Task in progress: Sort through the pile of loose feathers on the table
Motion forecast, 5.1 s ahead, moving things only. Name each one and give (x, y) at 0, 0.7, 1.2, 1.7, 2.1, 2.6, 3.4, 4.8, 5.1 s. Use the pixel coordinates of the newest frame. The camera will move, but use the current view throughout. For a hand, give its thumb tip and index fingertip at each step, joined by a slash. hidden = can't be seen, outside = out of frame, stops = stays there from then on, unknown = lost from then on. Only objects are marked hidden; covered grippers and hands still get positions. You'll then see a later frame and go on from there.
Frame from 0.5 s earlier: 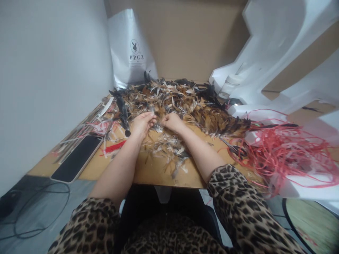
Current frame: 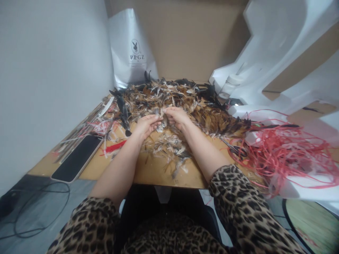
small bunch of tan and white feathers: (155, 112) (158, 113) (154, 109) (154, 109) (156, 110) (153, 108) (148, 107) (157, 111) (157, 110)
tan feather: hidden hidden hidden (166, 113) (166, 112) (169, 106) (164, 112) (160, 111) hidden
left hand: (159, 118)/(159, 117) (161, 120)/(161, 118) (157, 116)/(156, 116) (157, 116)/(156, 116) (158, 117)/(158, 116) (156, 116)/(155, 115) (152, 113)/(151, 112) (161, 119)/(161, 118) (161, 119)/(160, 119)
right hand: (163, 110)/(167, 112) (161, 111)/(163, 114) (167, 115)/(171, 118) (166, 117)/(169, 118) (165, 115)/(168, 114) (167, 110)/(170, 110) (164, 116)/(167, 116) (160, 112)/(163, 115) (158, 113)/(161, 115)

